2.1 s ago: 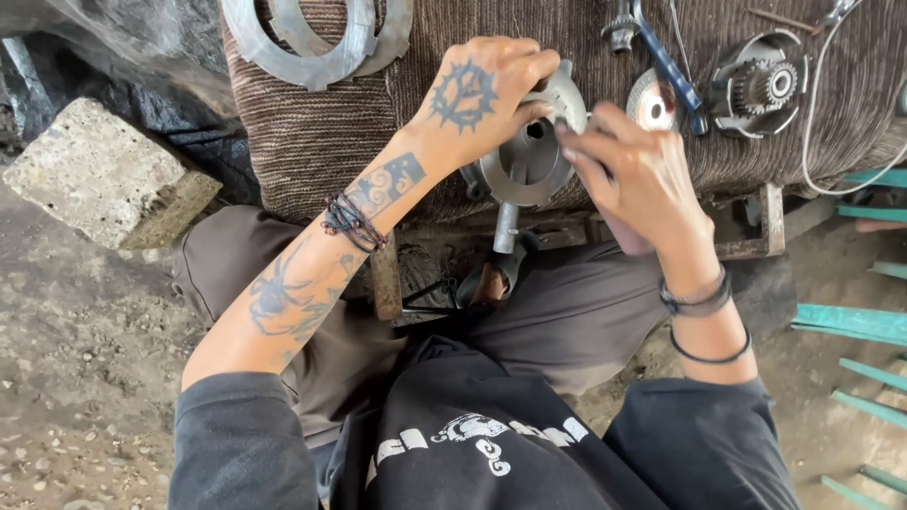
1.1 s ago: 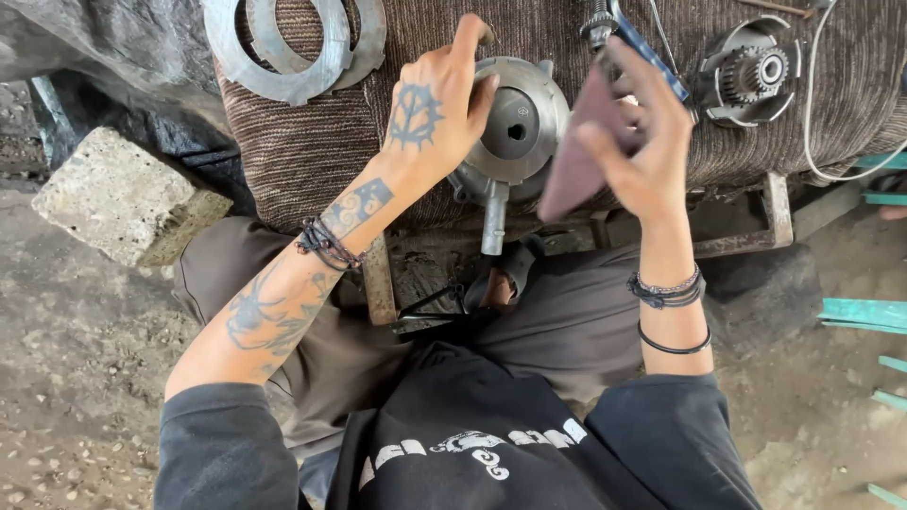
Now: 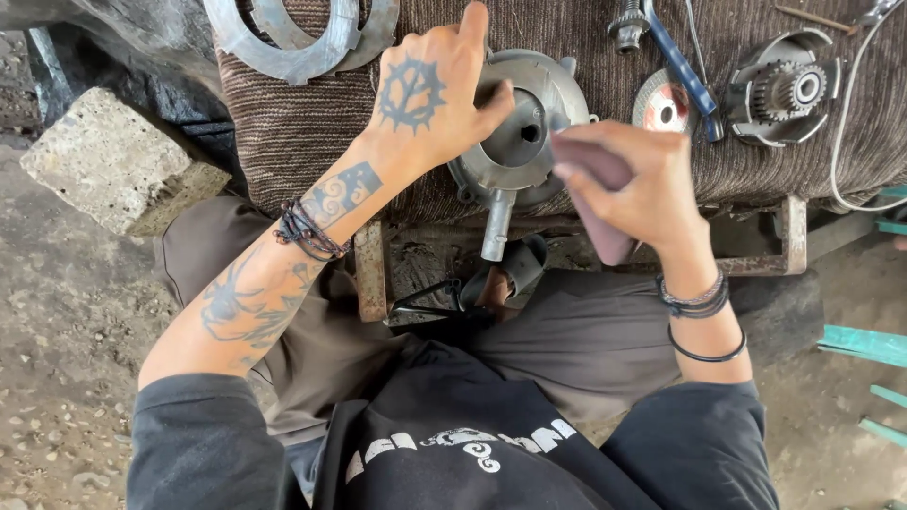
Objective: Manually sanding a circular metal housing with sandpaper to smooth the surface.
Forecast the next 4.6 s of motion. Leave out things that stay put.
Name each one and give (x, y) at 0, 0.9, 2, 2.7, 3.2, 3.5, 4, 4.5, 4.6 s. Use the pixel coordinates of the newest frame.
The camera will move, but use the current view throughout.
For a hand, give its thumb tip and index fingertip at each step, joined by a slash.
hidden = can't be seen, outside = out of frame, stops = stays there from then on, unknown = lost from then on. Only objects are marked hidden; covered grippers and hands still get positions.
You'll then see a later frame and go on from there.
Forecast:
folded maroon sandpaper: (598, 191) (583, 201) (573, 213) (579, 146) (580, 170) (567, 220) (552, 219) (572, 214) (592, 184)
flat metal ring plate with tabs: (510, 130) (515, 131) (525, 121) stops
left hand: (511, 81)/(476, 31) (545, 83)/(503, 26) (542, 69)/(499, 20) (529, 75)/(495, 7) (535, 73)/(494, 41) (540, 69)/(496, 28) (536, 73)/(495, 40) stops
right hand: (562, 161)/(565, 132) (569, 179)/(556, 181) (562, 178)/(552, 171) (572, 117)/(573, 133) (565, 147)/(560, 146) (562, 178)/(557, 175) (555, 178)/(551, 181) (571, 167)/(562, 163) (573, 167)/(563, 161)

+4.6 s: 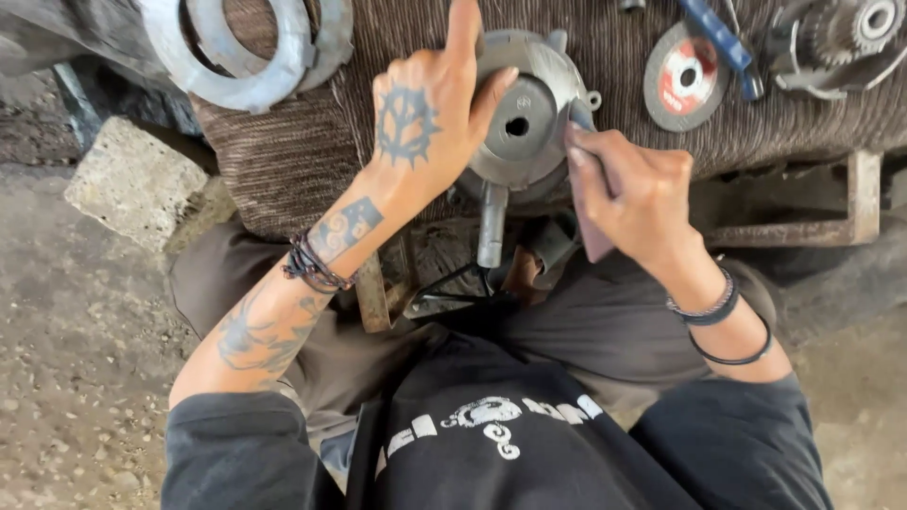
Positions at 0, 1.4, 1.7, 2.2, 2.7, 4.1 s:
folded maroon sandpaper: (591, 184) (668, 178) (658, 168) (651, 169) (567, 208) (550, 195)
flat metal ring plate with tabs: (516, 119) (509, 140) (502, 144) (503, 147) (507, 145) (489, 127)
left hand: (518, 70)/(468, 33) (491, 100)/(434, 113) (525, 111)/(492, 55) (496, 103)/(455, 55) (539, 105)/(484, 68) (494, 75)/(465, 66)
right hand: (567, 168)/(558, 160) (656, 142)/(654, 131) (652, 123)/(648, 114) (636, 124)/(634, 110) (559, 165)/(558, 165) (552, 158)/(556, 126)

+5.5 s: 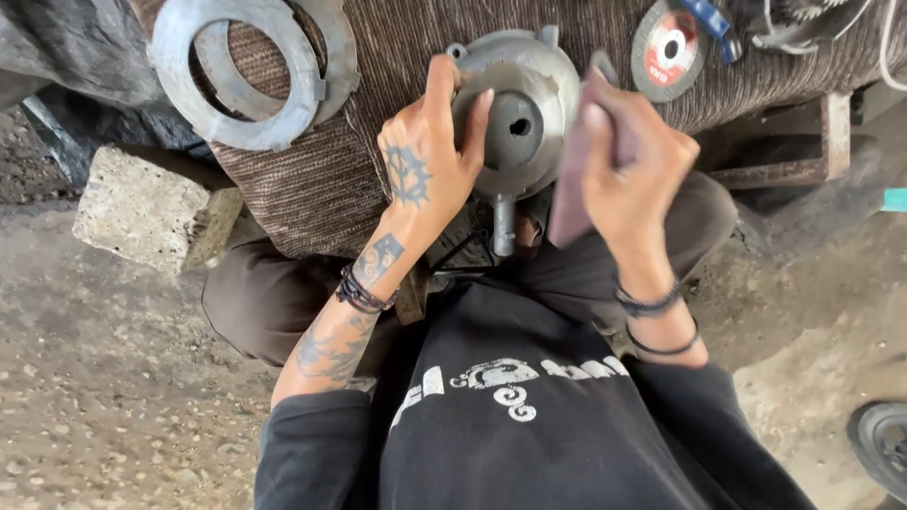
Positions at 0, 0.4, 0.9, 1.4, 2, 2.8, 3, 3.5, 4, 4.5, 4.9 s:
folded maroon sandpaper: (581, 156) (544, 175) (553, 175) (552, 198) (566, 192) (564, 207) (568, 209) (557, 232) (549, 215) (551, 186) (554, 153)
flat metal ring plate with tabs: (507, 130) (500, 123) (501, 136) (500, 128) (501, 135) (503, 138) (502, 141) (507, 150) (503, 134) stops
left hand: (486, 90)/(460, 94) (480, 83)/(456, 93) (486, 94)/(462, 94) (481, 92)/(458, 94) (485, 95)/(458, 94) (484, 102)/(456, 105) (481, 102)/(453, 105) (513, 100)/(465, 77) (485, 91)/(468, 84) stops
right hand: (585, 116)/(576, 101) (555, 130)/(551, 110) (552, 139)/(546, 123) (557, 161)/(550, 145) (560, 157)/(552, 156) (555, 178)/(538, 155) (561, 163)/(547, 153) (557, 179)/(547, 158) (550, 175)/(539, 161) (554, 140)/(563, 153) (559, 104)/(570, 123)

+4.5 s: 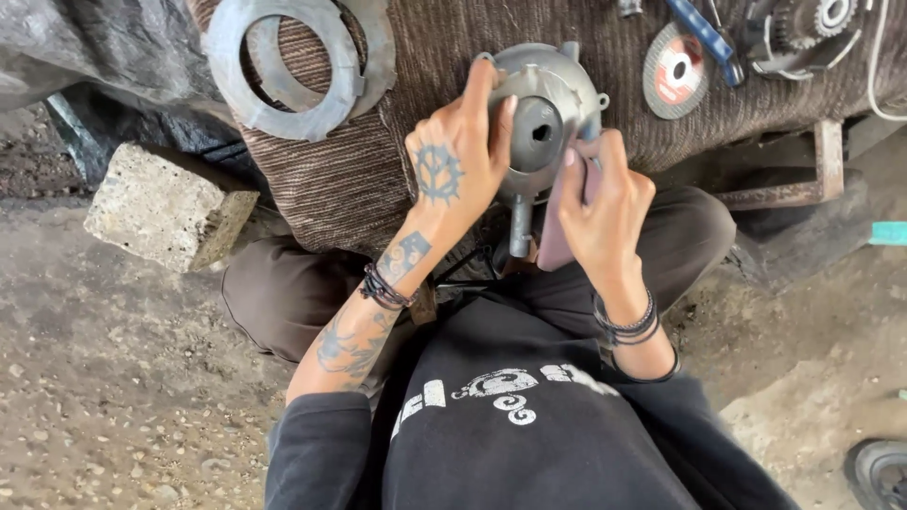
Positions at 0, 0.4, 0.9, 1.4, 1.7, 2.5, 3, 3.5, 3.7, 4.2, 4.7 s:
folded maroon sandpaper: (572, 191) (576, 160) (573, 186) (583, 150) (592, 161) (580, 177) (585, 183) (588, 147) (593, 190) (603, 198) (631, 187)
flat metal ring plate with tabs: (529, 133) (528, 139) (532, 140) (532, 138) (532, 145) (531, 151) (532, 152) (530, 151) (531, 152) (528, 149) (512, 161)
left hand: (511, 96)/(494, 96) (511, 95)/(495, 89) (517, 103)/(504, 100) (515, 100)/(499, 96) (514, 101)/(504, 96) (517, 107)/(504, 103) (520, 108)/(507, 104) (517, 111)/(503, 109) (535, 107)/(495, 90) (539, 104)/(480, 87) (506, 122)/(512, 96)
right hand: (577, 148)/(585, 160) (582, 115)/(592, 132) (577, 137)/(582, 149) (582, 109)/(587, 122) (588, 119)/(593, 136) (571, 133)/(574, 144) (578, 125)/(583, 139) (578, 105)/(582, 116) (575, 153)/(584, 159) (582, 166)/(593, 170) (626, 152)/(631, 145)

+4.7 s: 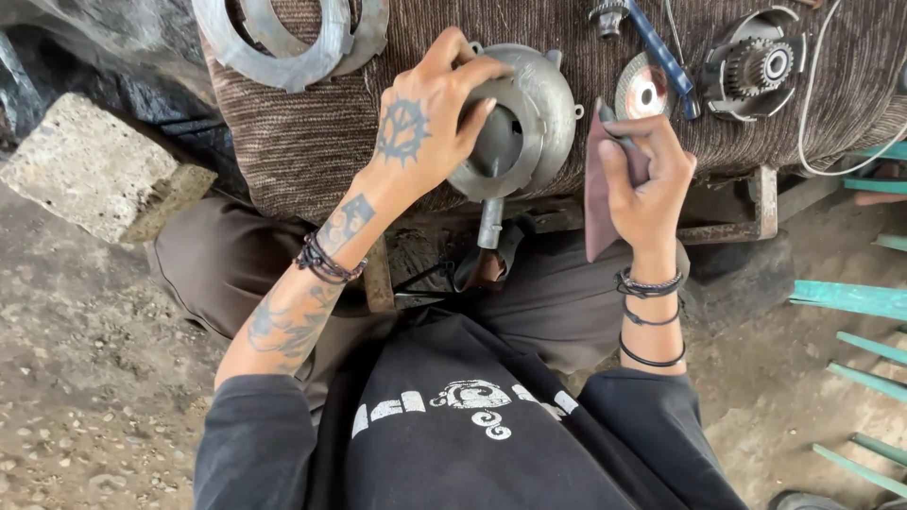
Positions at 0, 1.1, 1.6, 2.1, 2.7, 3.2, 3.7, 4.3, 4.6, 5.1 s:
folded maroon sandpaper: (607, 177) (544, 177) (548, 197) (544, 203) (598, 156) (605, 176) (602, 163) (595, 172) (572, 193) (549, 214)
flat metal ring plate with tabs: (495, 139) (490, 139) (491, 137) (493, 136) (506, 124) (507, 137) (515, 127) stops
left hand: (494, 98)/(502, 70) (506, 75)/(465, 74) (504, 74)/(470, 65) (502, 74)/(463, 82) (491, 67)/(465, 69) (514, 85)/(465, 82) (503, 65)/(470, 87) (517, 83)/(471, 90) (519, 87)/(478, 93) (511, 82)/(474, 92)
right hand: (605, 139)/(609, 138) (536, 143)/(542, 152) (529, 172)/(536, 178) (527, 177)/(529, 183) (586, 102)/(590, 103) (572, 150)/(572, 125) (613, 129)/(586, 114) (572, 145)/(567, 138) (552, 170)/(552, 177) (537, 179)/(542, 196)

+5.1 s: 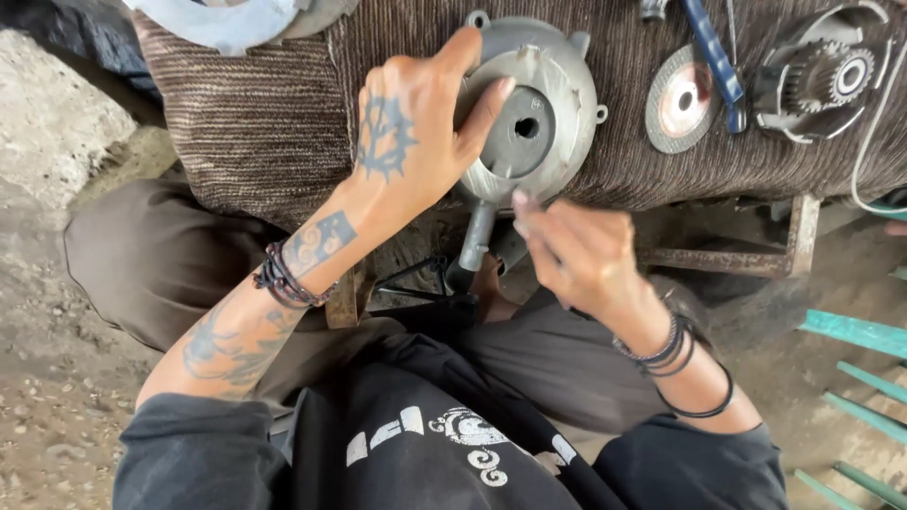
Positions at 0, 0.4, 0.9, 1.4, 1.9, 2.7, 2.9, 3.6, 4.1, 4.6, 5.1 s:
folded maroon sandpaper: (544, 241) (556, 238) (555, 248) (567, 246) (572, 228) (584, 221) (591, 222) (601, 179) (573, 201) (580, 173) (581, 149)
right hand: (534, 198)/(539, 218) (536, 198)/(534, 196) (539, 208)/(545, 227) (549, 207)/(555, 233) (555, 192)/(550, 189) (550, 199)/(559, 224) (554, 197)/(551, 204) (585, 113)/(588, 117) (563, 125)/(569, 138) (571, 98)/(577, 111) (587, 68)/(585, 70)

